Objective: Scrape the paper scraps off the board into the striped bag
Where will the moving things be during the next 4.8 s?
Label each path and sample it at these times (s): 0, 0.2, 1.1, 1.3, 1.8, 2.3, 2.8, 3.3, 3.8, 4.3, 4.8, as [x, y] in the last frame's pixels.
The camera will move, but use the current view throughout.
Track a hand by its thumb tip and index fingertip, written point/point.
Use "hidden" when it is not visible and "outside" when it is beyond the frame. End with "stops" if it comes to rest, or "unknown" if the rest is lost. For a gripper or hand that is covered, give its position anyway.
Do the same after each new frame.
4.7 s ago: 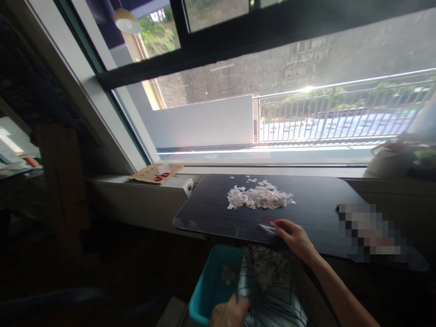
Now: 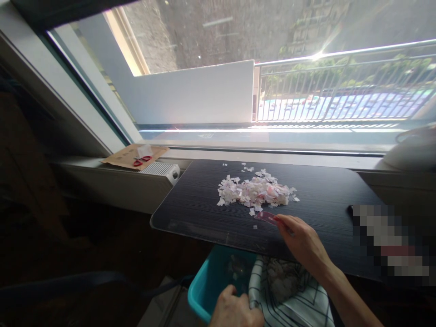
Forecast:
pink transparent plastic protractor: [266, 218] [264, 226] [261, 232] [264, 242] [255, 247] [263, 246] [271, 210] [275, 221] [278, 226] [274, 223] [281, 226]
striped cloth bag: [289, 295] [289, 296] [288, 297] [286, 297] [285, 301] [286, 301] [265, 291] stops
teal plastic bin: [222, 282] [222, 283] [223, 283] [224, 283] [224, 282] [224, 283] [199, 279] stops
small clump of white paper scraps: hidden hidden hidden hidden hidden hidden [258, 208] [261, 219] [265, 228] [257, 230] [257, 230]
left hand: [252, 324]/[247, 322] [253, 324]/[248, 321] [255, 323]/[251, 321] [255, 323]/[252, 321] [254, 325]/[251, 322] [255, 325]/[252, 322] [231, 321]/[230, 318] [231, 326]/[231, 319] [235, 325]/[232, 319] [236, 326]/[233, 321] outside/[236, 320]
right hand: [280, 224]/[273, 221] [278, 229]/[270, 226] [275, 238]/[267, 234] [278, 247]/[269, 246] [271, 249]/[263, 250] [276, 254]/[268, 251] [282, 213]/[276, 210] [288, 226]/[281, 224] [289, 228]/[283, 226] [285, 226]/[279, 224] [294, 231]/[287, 229]

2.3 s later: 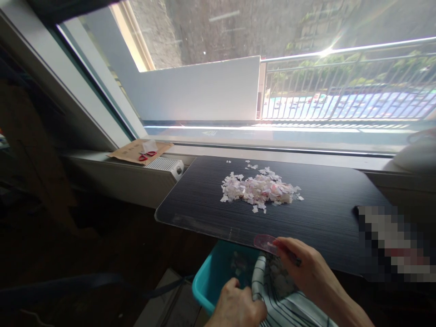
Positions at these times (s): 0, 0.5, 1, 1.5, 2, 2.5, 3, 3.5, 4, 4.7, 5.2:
pink transparent plastic protractor: [266, 243] [274, 207] [277, 219] [281, 224] [277, 221] [283, 224] [284, 226] [288, 242] [286, 241] [280, 226] [278, 228]
striped cloth bag: [286, 298] [266, 287] [266, 288] [265, 287] [266, 288] [267, 289] [272, 292] [275, 295] [275, 294] [270, 292] [270, 292]
teal plastic bin: [225, 277] [201, 272] [202, 272] [201, 271] [202, 272] [203, 272] [207, 273] [210, 274] [209, 275] stops
small clump of white paper scraps: hidden [261, 205] [264, 216] [268, 225] [260, 227] [260, 227] [260, 227] [260, 227] [260, 227] [264, 227] [263, 230]
left hand: [255, 319]/[252, 316] [232, 314]/[231, 311] [231, 319]/[232, 312] [236, 318]/[233, 312] [236, 320]/[234, 314] [233, 323]/[236, 314] [237, 324]/[240, 317] [242, 325]/[246, 321] outside/[243, 320] outside/[239, 318] outside/[238, 321]
right hand: [279, 251]/[270, 248] [286, 212]/[279, 208] [291, 224]/[284, 223] [292, 226]/[286, 224] [288, 224]/[281, 222] [297, 230]/[289, 227] [300, 232]/[291, 229] [302, 247]/[294, 245] [299, 246]/[290, 244] [292, 230]/[287, 228] [287, 233]/[282, 231]

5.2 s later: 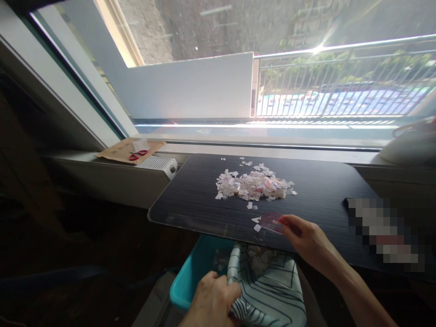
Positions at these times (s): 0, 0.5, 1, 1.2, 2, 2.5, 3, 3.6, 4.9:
pink transparent plastic protractor: [272, 223] [267, 230] [258, 232] [266, 229] [270, 227] [256, 230] [261, 229] [265, 232] [266, 207]
striped cloth bag: [266, 284] [266, 285] [268, 286] [268, 286] [271, 287] [278, 290] [286, 291] [265, 286] [254, 281]
teal plastic bin: [202, 271] [203, 271] [204, 272] [204, 272] [206, 272] [213, 274] [221, 274] [201, 272] [190, 272]
small clump of white paper scraps: [258, 225] [256, 229] [250, 234] [252, 233] [256, 229] [254, 231] [255, 231] [251, 239] hidden
left hand: [232, 321]/[235, 314] [233, 317]/[236, 314] [237, 322]/[237, 314] [238, 324]/[238, 315] [240, 325]/[239, 314] outside/[244, 314] [253, 320]/[252, 314] [234, 321]/[233, 313] [219, 319]/[222, 313]
right hand: [281, 227]/[277, 225] [278, 231]/[273, 230] [270, 234]/[265, 234] [277, 231]/[272, 230] [278, 231]/[273, 229] [269, 233]/[264, 232] [270, 233]/[265, 233] [277, 231]/[272, 230] [276, 212]/[271, 210]

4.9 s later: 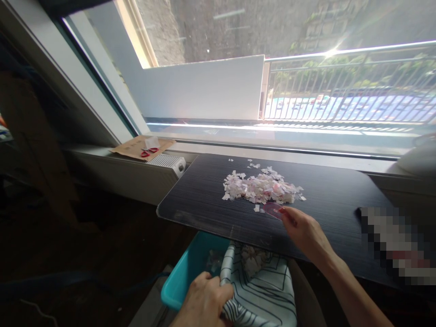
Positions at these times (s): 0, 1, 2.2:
pink transparent plastic protractor: [274, 211] [261, 227] [276, 214]
striped cloth bag: [259, 285] [261, 285] [288, 292]
teal plastic bin: [195, 270] [197, 269] [226, 272]
left hand: [222, 320]/[225, 314] [227, 318]/[230, 311] [254, 319]/[254, 312]
right hand: [284, 217]/[278, 214] [273, 229]/[267, 230] [287, 220]/[282, 217]

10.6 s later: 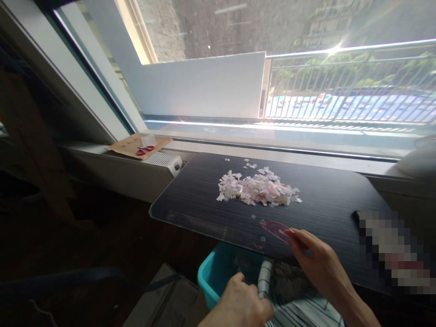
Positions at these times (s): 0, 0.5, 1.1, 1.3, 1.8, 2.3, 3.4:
pink transparent plastic protractor: [276, 231] [273, 246] [271, 235] [275, 242] [273, 227] [264, 220] [259, 227]
right hand: [290, 240]/[284, 236] [287, 255]/[280, 252] [286, 242]/[279, 239] [287, 251]/[281, 248] [286, 238]/[279, 233] [275, 225]/[269, 223] [271, 234]/[264, 233]

